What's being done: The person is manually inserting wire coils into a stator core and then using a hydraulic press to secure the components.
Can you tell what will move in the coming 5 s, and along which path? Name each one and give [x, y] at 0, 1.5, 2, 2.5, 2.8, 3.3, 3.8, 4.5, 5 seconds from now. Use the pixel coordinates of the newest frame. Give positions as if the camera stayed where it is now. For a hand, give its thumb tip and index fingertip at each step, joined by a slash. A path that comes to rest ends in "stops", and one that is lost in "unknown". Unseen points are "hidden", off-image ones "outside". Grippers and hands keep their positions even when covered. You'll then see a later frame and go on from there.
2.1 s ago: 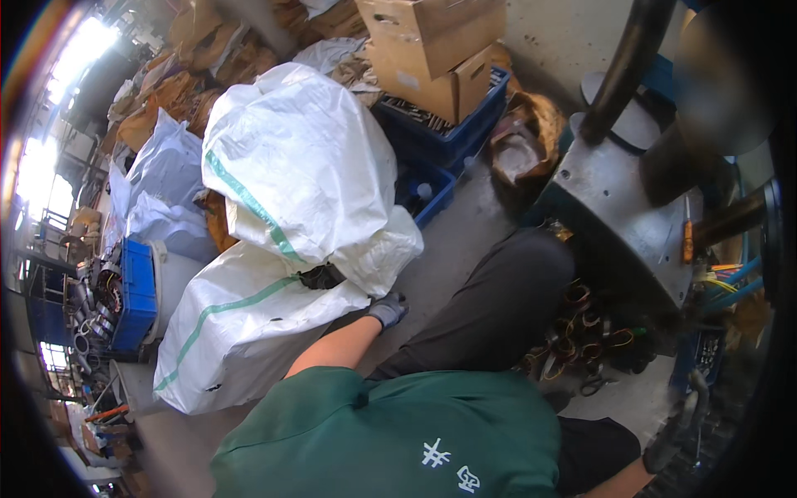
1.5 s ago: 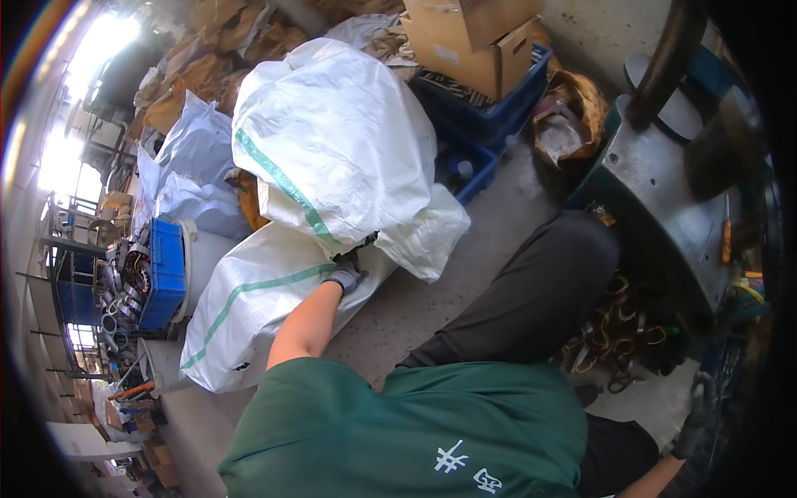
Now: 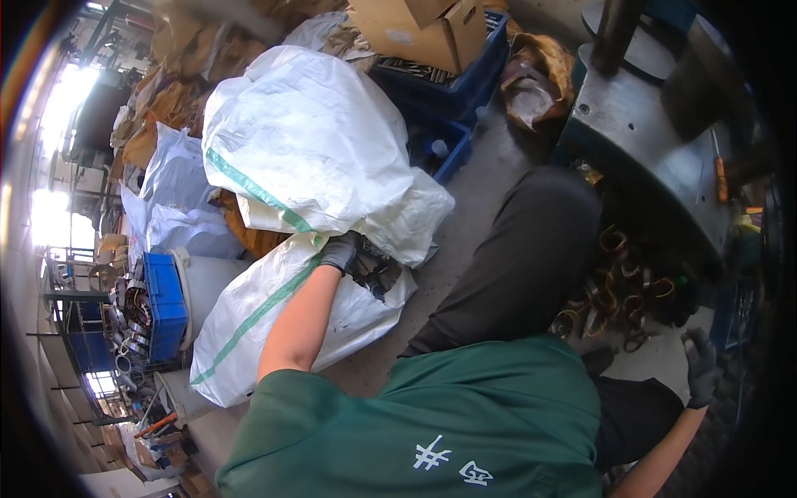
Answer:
blue patterned cloth: hidden [474, 199] [520, 192] [506, 185] [506, 178] [498, 184] [503, 154] [496, 205] [524, 143]
left hand: [372, 238]/[373, 239] [483, 193]/[490, 189] [485, 191]/[494, 171] [380, 259]/[377, 255] [366, 253]/[370, 260] [365, 269]/[365, 263] [465, 210]/[457, 196] [511, 147]/[512, 122] [465, 276]/[485, 262]
right hand: [688, 343]/[688, 336] [680, 344]/[682, 334] [558, 219]/[559, 129] [514, 152]/[499, 134] [519, 138]/[514, 119] [506, 138]/[501, 121] [526, 109]/[532, 94] [498, 167]/[489, 111] [547, 109]/[563, 87]

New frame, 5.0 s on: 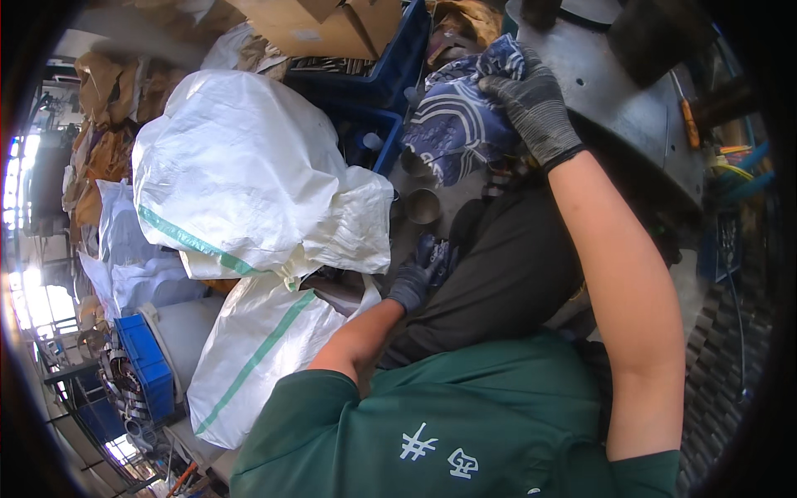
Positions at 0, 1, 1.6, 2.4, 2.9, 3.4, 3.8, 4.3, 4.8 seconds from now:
blue patterned cloth: [458, 122] [453, 188] [432, 163] [433, 154] [437, 152] [426, 154] [434, 153] [446, 148] [444, 151]
small blue patterned rag: hidden hidden hidden hidden hidden [271, 302] [306, 295] [400, 264] [396, 266]
left hand: [427, 267]/[445, 249] [414, 144]/[419, 134] [337, 270]/[338, 260] [314, 263]/[308, 256] [285, 236]/[273, 229] [272, 293]/[271, 286] [308, 305]/[300, 290] [398, 263]/[397, 250] [393, 251]/[380, 243]
right hand: [478, 78]/[494, 49] [449, 146]/[450, 86] [444, 124]/[449, 80] [439, 115]/[444, 75] [442, 122]/[447, 73] [430, 120]/[435, 69] [439, 122]/[445, 71] stops

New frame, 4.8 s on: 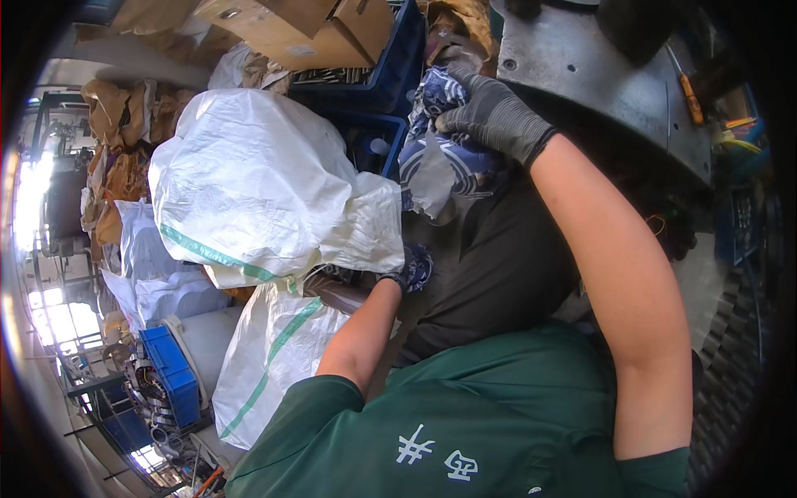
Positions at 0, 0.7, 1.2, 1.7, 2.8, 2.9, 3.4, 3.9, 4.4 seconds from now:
blue patterned cloth: [446, 152] [451, 150] [446, 152] [436, 157] [432, 159] [437, 159] [441, 144] [446, 168] [401, 298]
small blue patterned rag: [416, 266] [422, 267] [442, 243] [344, 279] [421, 264] [424, 257] [431, 259] hidden hidden
left hand: [412, 252]/[400, 245] [430, 260]/[422, 250] [435, 226]/[424, 219] [343, 269]/[340, 256] [406, 279]/[410, 257] [416, 275]/[419, 253] [421, 232]/[422, 211] [424, 139]/[435, 115] [387, 269]/[384, 245]
right hand: [440, 123]/[445, 73] [445, 124]/[449, 74] [440, 125]/[441, 77] [432, 126]/[431, 84] [427, 130]/[421, 77] [432, 130]/[429, 77] [441, 113]/[447, 66] [438, 146]/[422, 136] [398, 188]/[404, 171]

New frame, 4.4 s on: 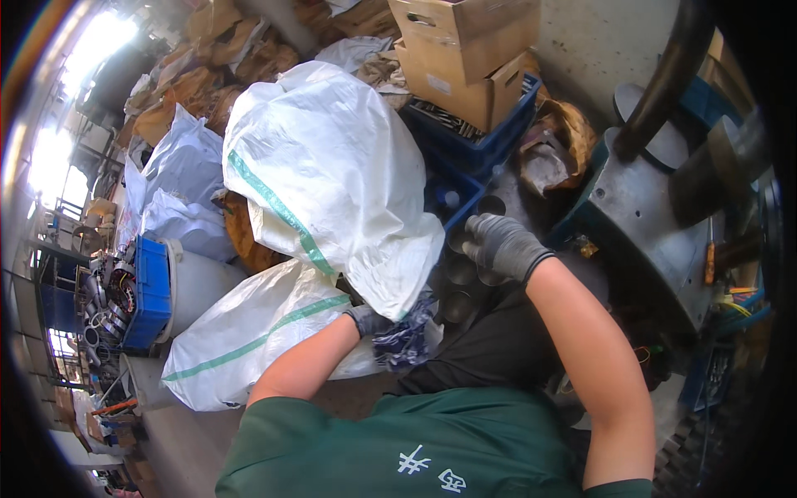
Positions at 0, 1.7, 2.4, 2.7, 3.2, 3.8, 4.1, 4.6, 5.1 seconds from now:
shiny steel motor housing: hidden hidden hidden [512, 172] [669, 191] hidden hidden hidden hidden
blue press lever with metal knob: [706, 438] [706, 438] [706, 425] [712, 393] [725, 372] [732, 376] hidden hidden hidden
left hand: [405, 305]/[410, 283] [394, 266]/[391, 248] [447, 278]/[447, 263] [465, 166]/[494, 147] [671, 180]/[666, 151] unknown
right hand: [470, 242]/[477, 231] [510, 193]/[511, 181] unknown

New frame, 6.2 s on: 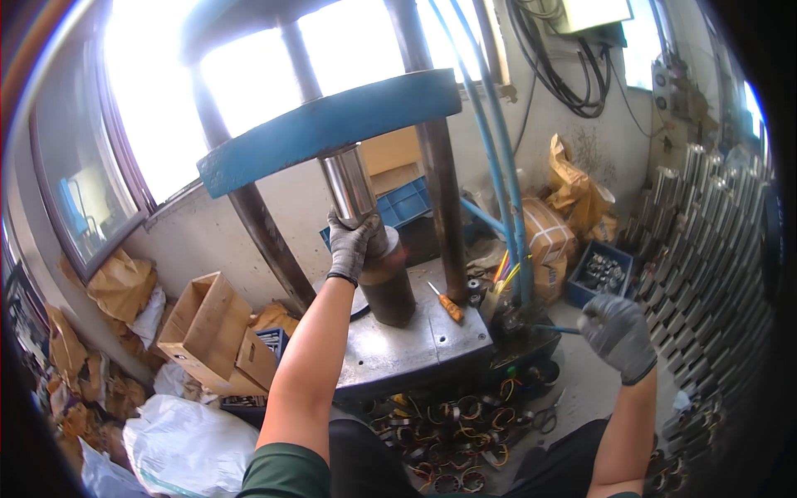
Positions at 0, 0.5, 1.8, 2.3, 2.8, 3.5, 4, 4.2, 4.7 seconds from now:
shiny steel motor housing: [349, 184] [351, 179] [357, 182] [358, 180] [358, 185] [361, 194] [364, 199] stops
blue press lever with metal knob: [557, 329] [569, 361] [573, 327] [568, 350] [575, 362] [578, 362] [577, 359] stops
left hand: [377, 216]/[345, 203] [377, 213]/[347, 207] [381, 209]/[351, 195] [388, 212]/[341, 191] [383, 212]/[350, 195] [379, 210]/[353, 198] [381, 213]/[355, 202] [380, 212]/[359, 211] [383, 217]/[360, 212]
right hand: [588, 314]/[593, 312] [576, 422]/[595, 419] [602, 313]/[599, 303] [585, 403]/[582, 382] [584, 415]/[592, 409] [582, 415]/[592, 409] [582, 414]/[592, 408] [586, 411]/[590, 403] [592, 403]/[590, 395]

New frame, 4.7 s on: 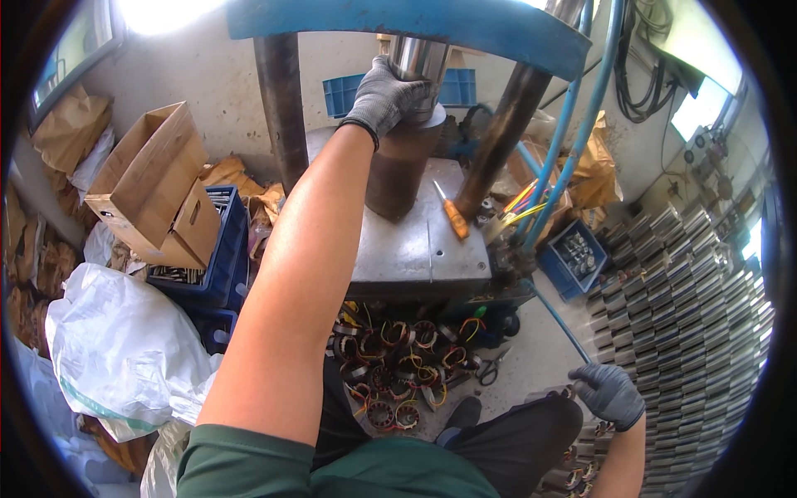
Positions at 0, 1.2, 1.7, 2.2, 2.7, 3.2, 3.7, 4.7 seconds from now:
shiny steel motor housing: [418, 67] [418, 70] [412, 69] [417, 85] [379, 232] [370, 228] [369, 229] [376, 243]
dull grey metal sleeve: hidden hidden hidden hidden [407, 267] [398, 253] [408, 263] [418, 91]
blue press lever with metal knob: [562, 326] [561, 325] [584, 279] [588, 282] [571, 334] stops
left hand: [433, 89]/[398, 74] [432, 91]/[397, 74] [441, 85]/[391, 46] [427, 126]/[387, 71] [392, 227]/[374, 222] [351, 202]/[315, 192] [352, 206]/[345, 194] [368, 212]/[361, 195]
right hand: [577, 385]/[574, 376] [580, 383]/[574, 371] [647, 234]/[648, 224] [636, 230]/[637, 222] [448, 305]/[466, 255] [384, 268]/[406, 218] [408, 295]/[432, 236] [419, 128]/[461, 100]

